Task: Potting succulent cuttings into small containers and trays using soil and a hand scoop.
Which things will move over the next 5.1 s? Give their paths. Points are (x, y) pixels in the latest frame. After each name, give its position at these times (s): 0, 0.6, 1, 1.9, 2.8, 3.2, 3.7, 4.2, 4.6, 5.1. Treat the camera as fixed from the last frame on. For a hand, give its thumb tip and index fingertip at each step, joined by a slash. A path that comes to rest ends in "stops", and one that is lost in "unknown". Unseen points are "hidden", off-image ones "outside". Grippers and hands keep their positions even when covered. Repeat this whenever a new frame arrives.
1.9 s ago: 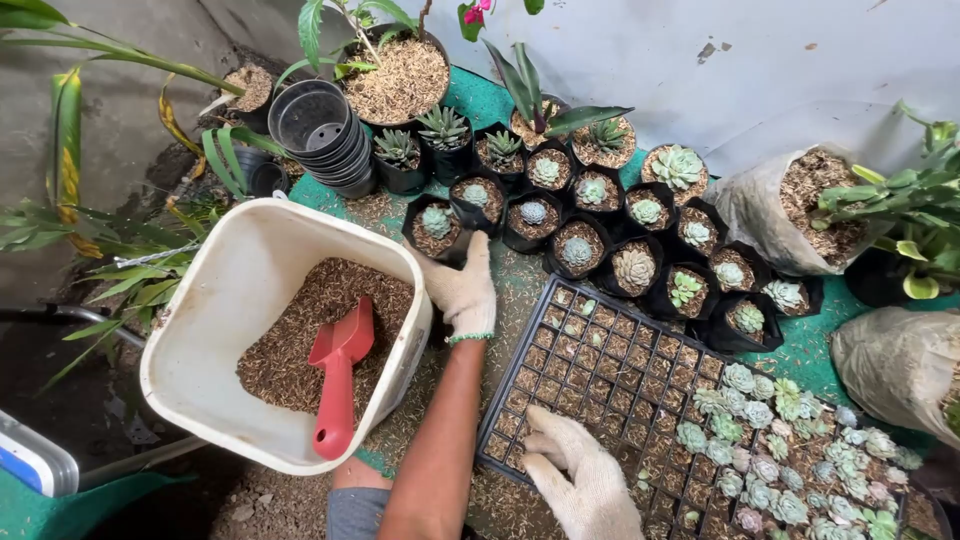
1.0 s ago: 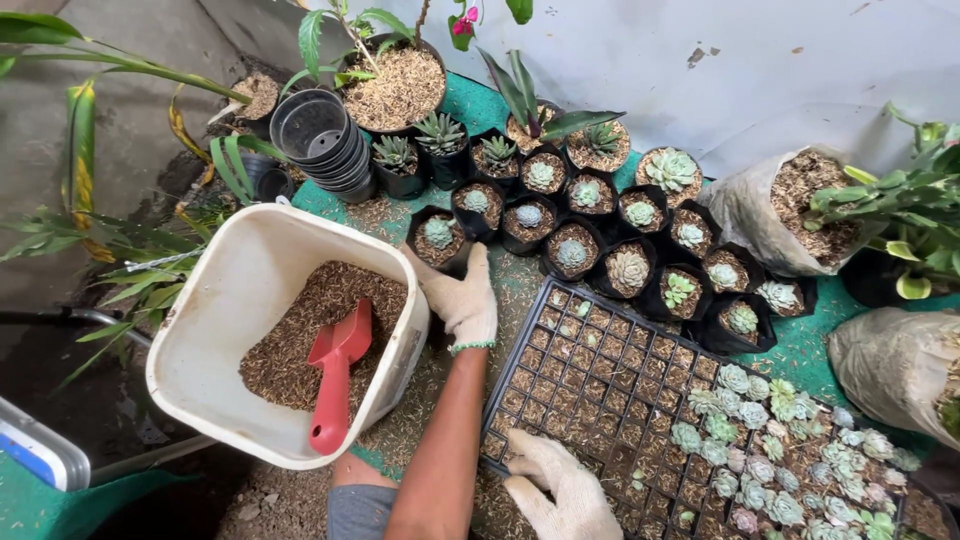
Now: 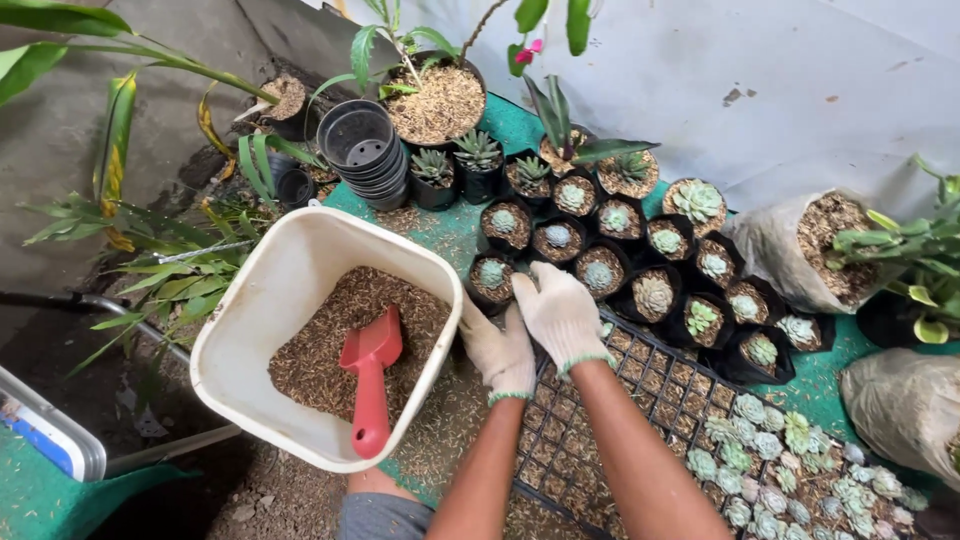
succulent in black grow bag: (492, 279) (471, 271) (438, 228) (463, 213) stops
white plastic soil bucket: (327, 337) (327, 337) (327, 337) (327, 337) (327, 337) (327, 337) (327, 337) (344, 325) (295, 368) (274, 367)
left hand: (513, 308)/(457, 289) (510, 296)/(464, 302) (507, 257)/(440, 262) (496, 227)/(435, 214) (506, 232)/(440, 197) (520, 243)/(459, 205) (674, 273)/(636, 197) (230, 312)/(221, 308) (144, 358)/(156, 360) (164, 341)/(169, 330)
right hand: (516, 281)/(533, 268) (488, 257)/(480, 249) (456, 205)/(449, 203) (487, 196)/(486, 199) (486, 191)/(489, 194) (512, 179)/(505, 172) (675, 226)/(608, 202) (394, 364)/(441, 304) (357, 421)/(400, 363) (337, 398)/(380, 342)

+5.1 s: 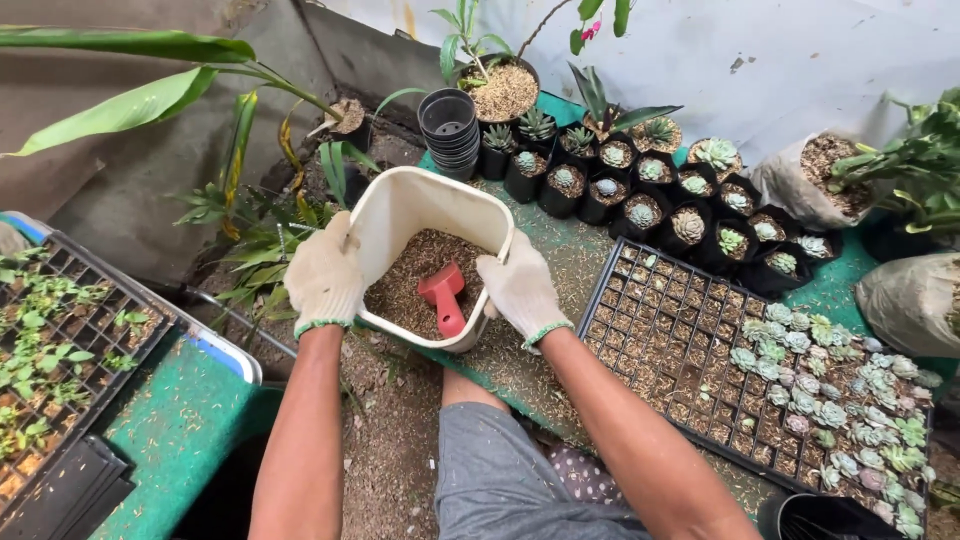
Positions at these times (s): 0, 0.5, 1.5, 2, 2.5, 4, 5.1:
white plastic soil bucket: (427, 258) (428, 251) (519, 268) (451, 256) (471, 290) (467, 307) (467, 307)
left hand: (355, 240)/(352, 237) (348, 223)/(343, 218) (538, 281)/(538, 246) (359, 239)/(352, 263) (389, 276)/(381, 288) (507, 301)/(501, 276) (786, 525)/(782, 495)
right hand: (483, 264)/(501, 237) (506, 264)/(514, 256) (690, 396)/(674, 371) (484, 320)/(487, 281) (520, 363)/(524, 324) (605, 392)/(602, 373) outside

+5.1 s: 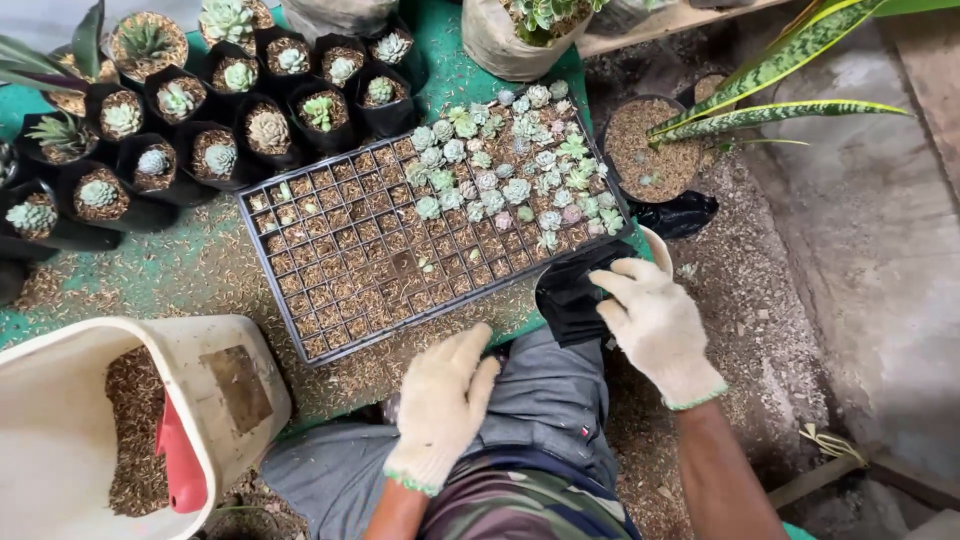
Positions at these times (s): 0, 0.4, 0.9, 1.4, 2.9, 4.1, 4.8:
black plastic grow bag: (582, 288) (578, 276) (470, 308) (428, 318) (381, 313) (407, 298) (397, 295)
left hand: (492, 358)/(487, 325) (456, 361)/(449, 331) (400, 364)/(397, 307) (389, 372)/(380, 320) (363, 342)/(356, 301) (405, 319)/(391, 305) (399, 309)/(398, 297)
right hand: (604, 301)/(594, 281) (619, 278)/(612, 262) (534, 278)/(517, 271) (463, 285)/(432, 302) (410, 342)/(401, 307) (417, 315)/(402, 267) (417, 314)/(405, 298)

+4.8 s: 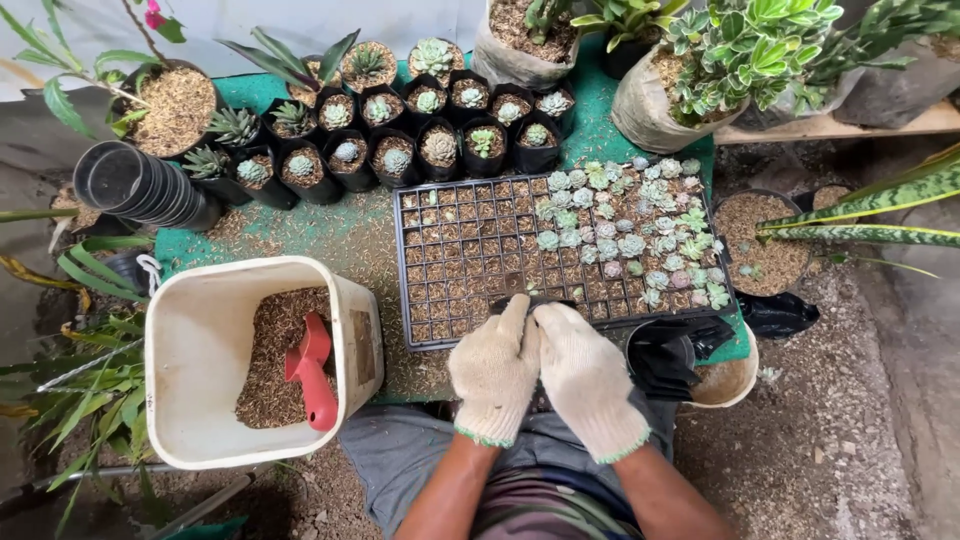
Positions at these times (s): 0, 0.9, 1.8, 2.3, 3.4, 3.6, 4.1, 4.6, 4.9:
red hand scoop: (312, 369) (312, 369) (299, 344) (298, 359) (290, 359) (298, 321) (331, 250) (302, 260) (245, 289)
black plastic grow bag: (528, 305) (305, 301) (157, 378) (126, 396) (157, 355) (127, 371) (172, 364) (190, 359) (194, 348)
left hand: (527, 317)/(528, 306) (359, 327)/(244, 217) (181, 374)/(111, 341) (121, 406)/(94, 394) (149, 358)/(110, 333) (126, 370)/(92, 346) (179, 396)/(128, 349) (205, 380)/(175, 335) (218, 366)/(169, 315)
right hand: (542, 325)/(532, 309) (333, 291)/(355, 278) (285, 405)/(306, 375) (267, 386)/(294, 362) (222, 367)/(246, 342) (252, 344)/(272, 334) (296, 284)/(338, 265) (266, 286)/(270, 264) (215, 300)/(235, 297)

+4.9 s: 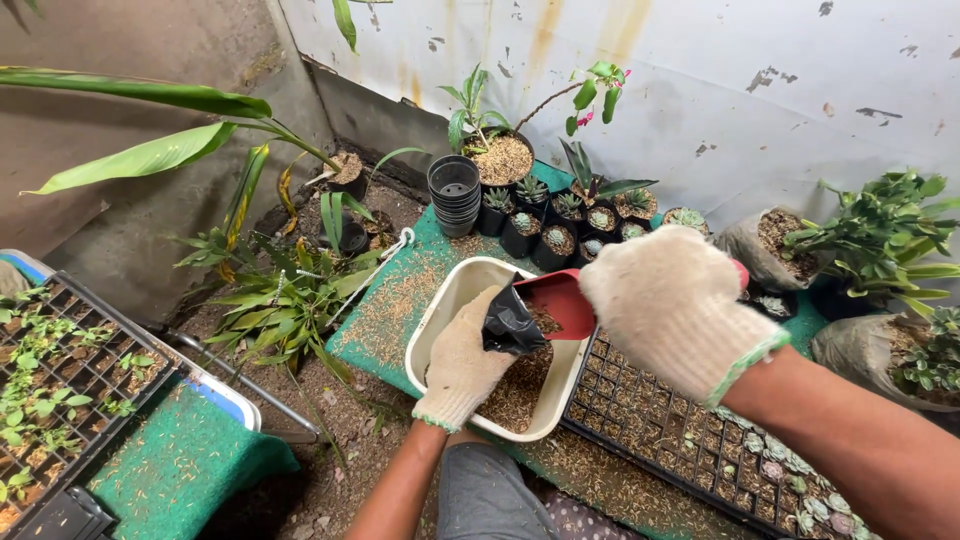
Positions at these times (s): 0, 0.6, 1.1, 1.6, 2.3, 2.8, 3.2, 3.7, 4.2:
red hand scoop: (562, 303) (593, 286) (563, 350) (507, 355) (611, 296) (577, 298) (597, 265) (533, 335) hidden
black plastic grow bag: (513, 320) (465, 317) (474, 312) (471, 305) (478, 315) (518, 314) (506, 312) (500, 306) (516, 321)
left hand: (525, 341)/(509, 288) (475, 337)/(454, 279) (479, 325)/(453, 276) (485, 317)/(454, 270) (484, 338)/(460, 279) (528, 340)/(510, 304) (522, 330)/(505, 308) (514, 316)/(502, 303) (535, 362)/(495, 290)
right hand: (635, 306)/(620, 309) (657, 276)/(674, 293) (492, 347)/(502, 351) (518, 345)/(523, 347) (638, 309)/(654, 314) (630, 290)/(639, 299) (660, 298)/(663, 302) (563, 293)/(558, 288) (532, 313)/(522, 311)

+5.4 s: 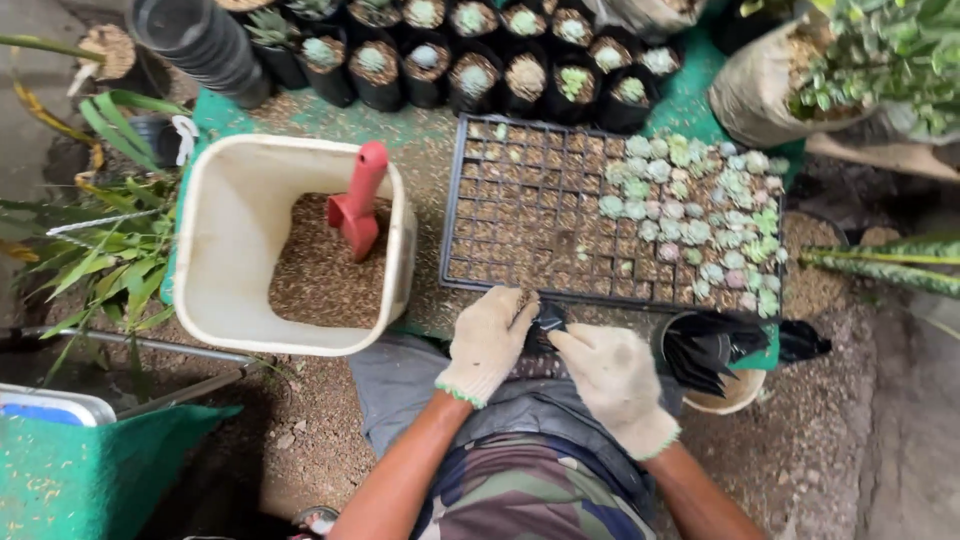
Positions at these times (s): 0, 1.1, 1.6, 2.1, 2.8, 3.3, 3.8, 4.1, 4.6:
left hand: (532, 306)/(526, 302) (527, 321)/(517, 321) (549, 314)/(537, 318) (547, 320)/(537, 323) (527, 324)/(517, 298) (524, 320)/(524, 296) (529, 318)/(526, 287) (537, 306)/(526, 300) (522, 302)/(521, 298)
right hand: (564, 347)/(553, 339) (556, 310)/(557, 302) (539, 359)/(536, 337) (547, 361)/(543, 349) (541, 355)/(532, 338) (533, 349)/(532, 339) (547, 347)/(544, 347) (531, 348)/(538, 360) (550, 346)/(543, 338)

